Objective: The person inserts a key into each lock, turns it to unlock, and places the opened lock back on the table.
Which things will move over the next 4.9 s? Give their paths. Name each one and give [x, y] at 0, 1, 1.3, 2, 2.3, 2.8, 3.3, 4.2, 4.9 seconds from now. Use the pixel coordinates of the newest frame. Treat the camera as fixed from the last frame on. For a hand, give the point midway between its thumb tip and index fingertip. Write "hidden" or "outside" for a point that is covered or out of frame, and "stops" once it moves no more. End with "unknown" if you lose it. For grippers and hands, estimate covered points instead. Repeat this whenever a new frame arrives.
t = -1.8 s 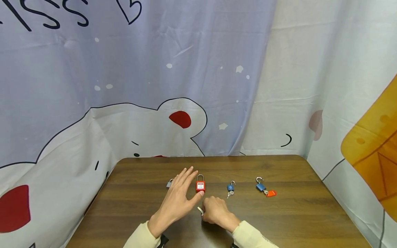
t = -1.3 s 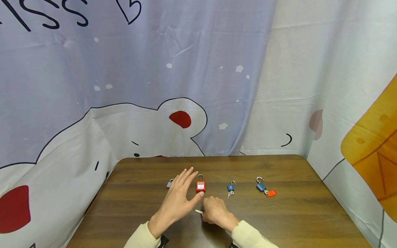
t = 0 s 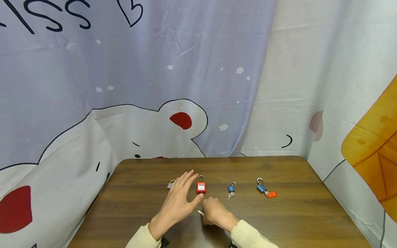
single silver key: [202, 213] [200, 212] [201, 214] [203, 215] [203, 215] [203, 215] [193, 211] [193, 210] [191, 209]
right hand: [206, 214] [204, 217] [206, 216] [208, 214] [208, 214] [208, 215] [208, 215] [193, 211] [193, 207]

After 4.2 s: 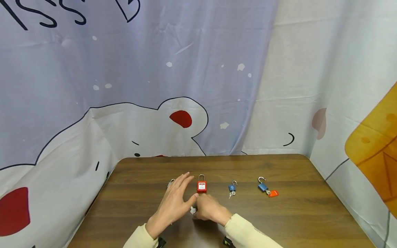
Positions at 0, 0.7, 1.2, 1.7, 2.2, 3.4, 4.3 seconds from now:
right hand: [194, 211] [194, 207] [195, 210] [199, 209] [200, 212] [200, 212] [203, 211]

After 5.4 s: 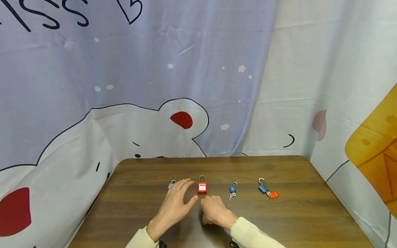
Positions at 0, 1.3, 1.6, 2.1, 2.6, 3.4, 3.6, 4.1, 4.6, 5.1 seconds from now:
single silver key: hidden [201, 212] [201, 209] [201, 209] [200, 210] [203, 208] [206, 204] [212, 189] [219, 177] [221, 174]
left hand: [194, 187] [195, 187] [195, 187] [194, 187] [193, 187] [194, 187] [194, 187] [195, 187] [198, 185] [205, 178]
right hand: [204, 214] [208, 209] [208, 209] [202, 208] [204, 209] [205, 207] [207, 203] [212, 189] [220, 179] [222, 176]

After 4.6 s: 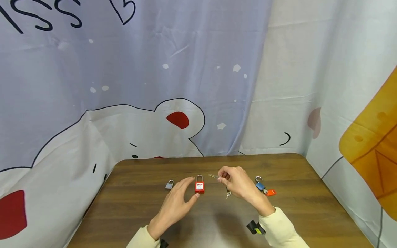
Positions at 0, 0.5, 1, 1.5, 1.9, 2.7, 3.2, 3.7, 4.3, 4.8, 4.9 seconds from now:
left hand: [195, 184] [201, 178] [202, 174] [205, 178] [205, 178] [204, 175] [202, 169] [199, 181] stops
right hand: [216, 178] [217, 175] [211, 179] [212, 182] [211, 182] [214, 186] [220, 184] stops

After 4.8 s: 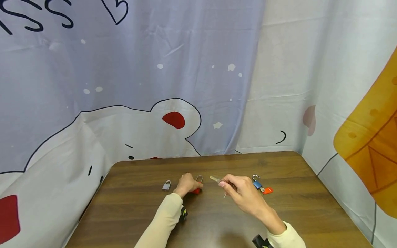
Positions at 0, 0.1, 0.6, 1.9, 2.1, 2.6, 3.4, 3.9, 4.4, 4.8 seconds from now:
red padlock: [197, 187] [197, 188] [198, 188] [202, 174] [203, 171] [201, 164] [198, 157] [200, 160] [199, 164] [200, 168]
single silver key: [216, 179] [217, 180] [217, 180] [222, 172] [223, 171] [223, 168] [214, 173] stops
left hand: [196, 184] [196, 184] [198, 186] [202, 167] [202, 164] [201, 157] [195, 154] [197, 156] [196, 159] [198, 161]
right hand: [218, 185] [218, 185] [219, 185] [223, 179] [224, 178] [224, 176] [215, 181] stops

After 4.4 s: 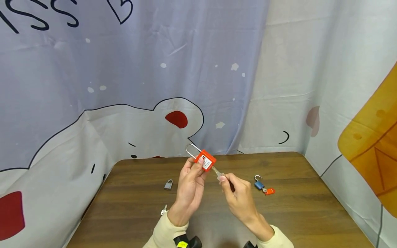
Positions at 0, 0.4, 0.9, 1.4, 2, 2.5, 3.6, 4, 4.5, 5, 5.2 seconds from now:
red padlock: [205, 161] [207, 163] [212, 168] [214, 170] [215, 173] [216, 182] [216, 196] [215, 195] [216, 196] [208, 189] [206, 187]
single silver key: [218, 173] [218, 175] [220, 178] [220, 181] [223, 184] [219, 194] [215, 207] [214, 205] [217, 207] [208, 200] [206, 198]
left hand: [199, 158] [201, 161] [205, 165] [207, 167] [211, 169] [212, 178] [214, 191] [213, 191] [215, 191] [206, 184] [204, 182]
right hand: [218, 180] [217, 180] [217, 181] [220, 183] [221, 184] [225, 172] [215, 179] [212, 184] [208, 185] [218, 181] [219, 185]

